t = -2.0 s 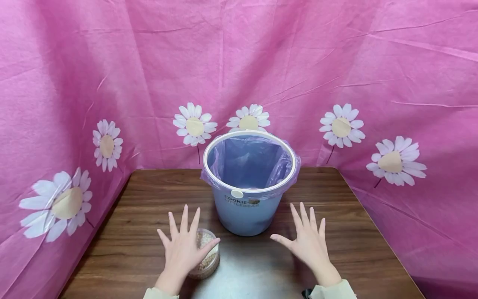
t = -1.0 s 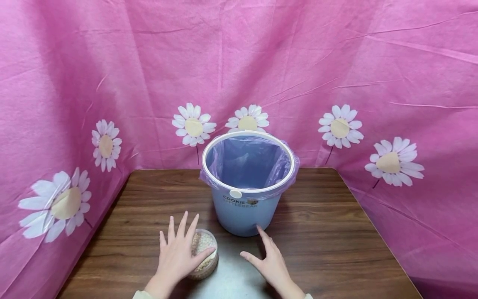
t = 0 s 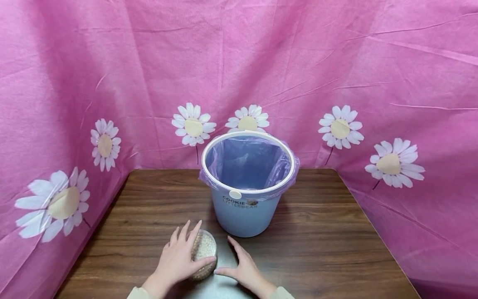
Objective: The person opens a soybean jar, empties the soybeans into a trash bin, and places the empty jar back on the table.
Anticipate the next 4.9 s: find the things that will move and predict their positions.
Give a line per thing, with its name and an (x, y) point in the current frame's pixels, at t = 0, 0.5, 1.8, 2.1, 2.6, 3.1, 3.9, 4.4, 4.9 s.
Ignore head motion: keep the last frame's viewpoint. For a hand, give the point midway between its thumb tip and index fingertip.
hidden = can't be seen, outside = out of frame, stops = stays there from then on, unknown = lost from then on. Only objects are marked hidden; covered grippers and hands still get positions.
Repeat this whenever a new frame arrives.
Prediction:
clear plastic soybean jar: (200, 257) (200, 257) (208, 256) (211, 253) (218, 254) (223, 250) (224, 249) (227, 248) (234, 249)
round translucent plastic lid: (199, 248) (199, 248) (206, 245) (209, 243) (216, 245) (220, 243) (222, 239) (227, 240) (234, 242)
left hand: (212, 242) (214, 250) (218, 246) (222, 245) (230, 250) (234, 249) (235, 242) (241, 245) (251, 244)
right hand: (226, 255) (221, 255) (219, 251) (221, 249) (226, 253) (230, 250) (229, 248) (231, 249) (236, 249)

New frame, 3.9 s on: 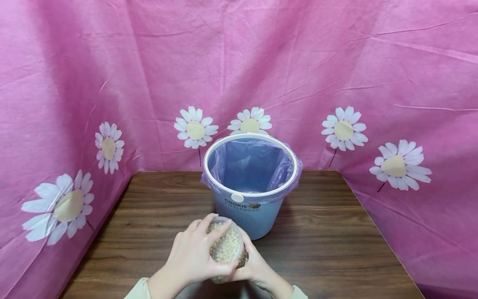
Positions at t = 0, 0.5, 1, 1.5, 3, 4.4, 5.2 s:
clear plastic soybean jar: (226, 252) (229, 251) (236, 252) (239, 254) (251, 243) (255, 241) (253, 254)
round translucent plastic lid: (224, 243) (229, 243) (236, 245) (240, 247) (250, 235) (255, 235) (253, 246)
left hand: (237, 246) (243, 248) (253, 248) (256, 250) (264, 237) (260, 240) (247, 243)
right hand: (231, 251) (233, 252) (238, 253) (248, 248) (258, 243) (269, 242) (269, 248)

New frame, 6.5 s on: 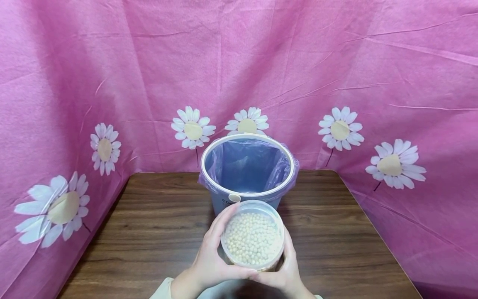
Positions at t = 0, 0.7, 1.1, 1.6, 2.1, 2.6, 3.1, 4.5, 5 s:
clear plastic soybean jar: (254, 241) (268, 234) (278, 224) (299, 202) (312, 180) (312, 163) (317, 155) (313, 152) (308, 150)
round translucent plastic lid: (252, 235) (217, 227) (208, 230) (212, 242) (215, 258) (212, 264) (210, 267) stops
left hand: (251, 240) (216, 235) (205, 237) (207, 248) (213, 264) (211, 271) (210, 274) (206, 167) (212, 153)
right hand: (267, 245) (280, 238) (294, 228) (313, 206) (327, 181) (328, 161) (331, 151) (326, 145) (319, 145)

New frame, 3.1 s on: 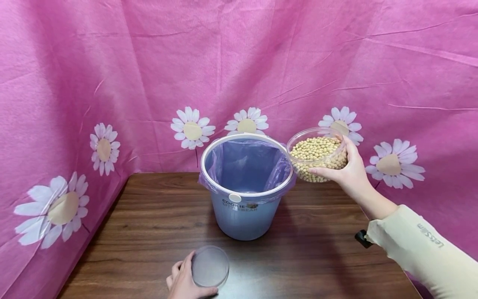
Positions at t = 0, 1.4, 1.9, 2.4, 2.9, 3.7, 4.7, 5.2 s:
clear plastic soybean jar: (317, 155) (313, 152) (308, 150) (305, 149) (305, 148) (305, 149) (302, 148) (300, 147)
left hand: (210, 274) (206, 167) (212, 153) stops
right hand: (331, 151) (326, 145) (319, 145) (315, 143) (310, 145) (312, 144) (307, 145) (303, 147)

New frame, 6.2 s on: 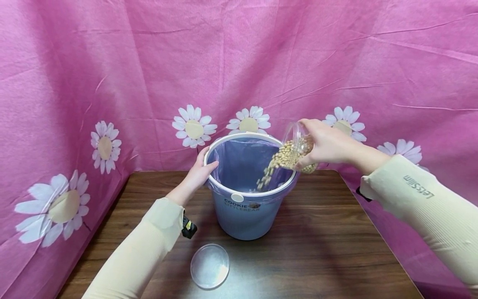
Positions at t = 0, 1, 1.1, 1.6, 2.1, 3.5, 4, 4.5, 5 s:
clear plastic soybean jar: (300, 148) (293, 145) (291, 144) (287, 143) (286, 145) (274, 150) (277, 144) (275, 146) (283, 146)
right hand: (303, 146) (297, 143) (297, 142) (295, 143) (293, 144) (282, 148) (285, 144) (285, 146) (289, 149)

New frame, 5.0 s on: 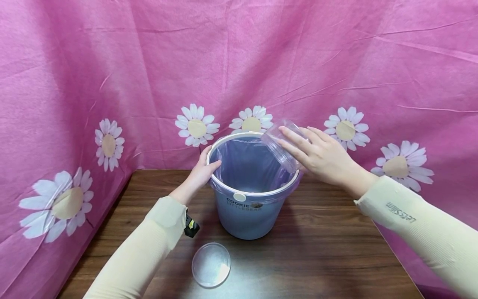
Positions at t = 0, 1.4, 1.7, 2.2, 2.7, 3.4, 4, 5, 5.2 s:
clear plastic soybean jar: (286, 146) (312, 159) (322, 164) (331, 178) (329, 191) (325, 206) (316, 218) (313, 233) (311, 235)
right hand: (292, 149) (325, 163) (333, 168) (343, 184) (342, 196) (338, 212) (329, 224) (325, 238) (323, 240)

